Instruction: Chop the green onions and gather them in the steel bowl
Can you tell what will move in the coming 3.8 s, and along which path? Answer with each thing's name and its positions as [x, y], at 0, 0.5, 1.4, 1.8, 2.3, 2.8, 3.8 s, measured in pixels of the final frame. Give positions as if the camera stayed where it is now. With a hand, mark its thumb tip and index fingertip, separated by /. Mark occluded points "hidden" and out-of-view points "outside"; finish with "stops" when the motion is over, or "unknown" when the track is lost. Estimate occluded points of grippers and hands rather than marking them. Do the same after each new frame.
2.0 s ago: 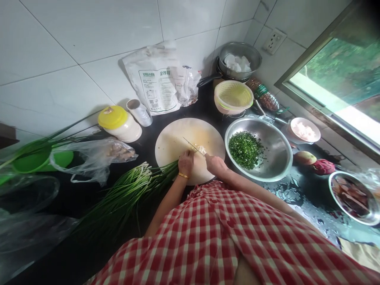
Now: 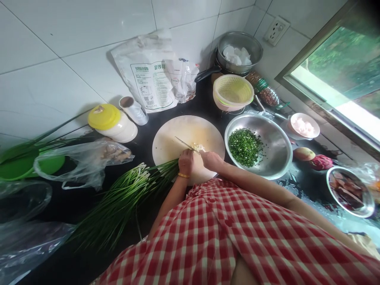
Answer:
steel cleaver knife: [189, 146] [186, 145] [183, 147] [186, 147] [184, 148] [182, 150] [193, 147]
right hand: [205, 159]/[200, 155] [204, 159]/[199, 156] [202, 161]/[197, 157] [203, 160]/[198, 157] [202, 161]/[198, 159] [201, 161]/[197, 158] [212, 162]/[207, 158]

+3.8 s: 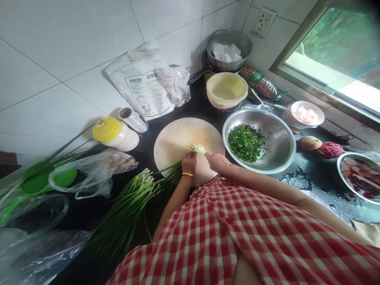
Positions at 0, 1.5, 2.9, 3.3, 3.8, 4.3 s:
steel cleaver knife: [192, 149] [188, 150] [185, 153] [186, 154] stops
right hand: [212, 161]/[207, 158] [206, 161]/[202, 158] [205, 163]/[200, 160] [203, 163]/[199, 160] [208, 166]/[203, 164] [204, 165]/[199, 163]

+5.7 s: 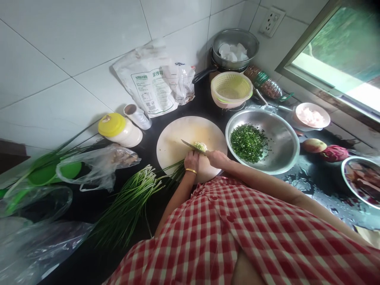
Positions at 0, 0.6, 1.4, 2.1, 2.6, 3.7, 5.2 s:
steel cleaver knife: [195, 148] [193, 149] [190, 150] [189, 151] [190, 152] [192, 150] [188, 154]
right hand: [211, 158]/[207, 156] [211, 161]/[207, 158] [210, 161]/[206, 159] [208, 162]/[204, 160] [208, 163]/[204, 161] [209, 159]/[204, 156] [208, 165]/[204, 163]

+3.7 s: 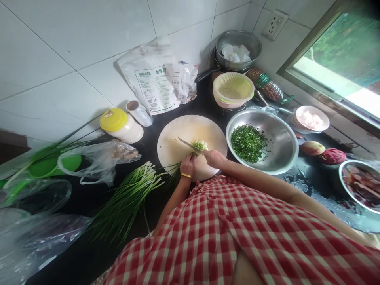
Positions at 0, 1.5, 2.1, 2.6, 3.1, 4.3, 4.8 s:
steel cleaver knife: [192, 147] [188, 151] [187, 150] [199, 142] [186, 163] [216, 149] [209, 153]
small bunch of green onions: [177, 169] [177, 169] [177, 169] [178, 166] [186, 161] [194, 153] [189, 155]
left hand: [194, 159]/[196, 155] [194, 157]/[195, 158] [195, 159]/[195, 158] [198, 153]/[194, 146] [187, 169]/[181, 164] [191, 145]/[188, 145] [179, 150]/[180, 148]
right hand: [208, 157]/[203, 154] [207, 162]/[203, 161] [204, 161]/[200, 158] [214, 153]/[211, 152] [202, 171]/[200, 169] [227, 161]/[227, 164] [222, 163]/[221, 163]

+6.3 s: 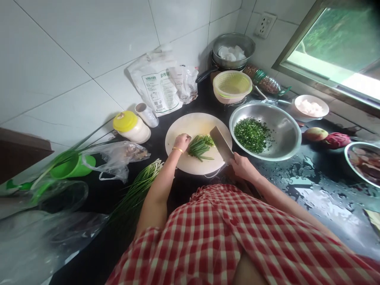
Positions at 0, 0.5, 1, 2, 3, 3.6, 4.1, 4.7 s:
steel cleaver knife: [221, 145] [230, 143] [230, 146] [228, 147] [201, 141] [202, 141] [197, 141] [198, 140]
left hand: [189, 138]/[189, 139] [197, 154]/[198, 156] [201, 143]/[199, 139] [207, 154]/[201, 141] [203, 148]/[195, 141] [201, 149]/[196, 143] stops
right hand: [232, 159]/[230, 161] [240, 157]/[239, 159] [241, 160]/[240, 162] [238, 161]/[237, 162] [214, 153]/[211, 150] [215, 152]/[212, 150] [212, 152]/[209, 149] [212, 152]/[209, 148]

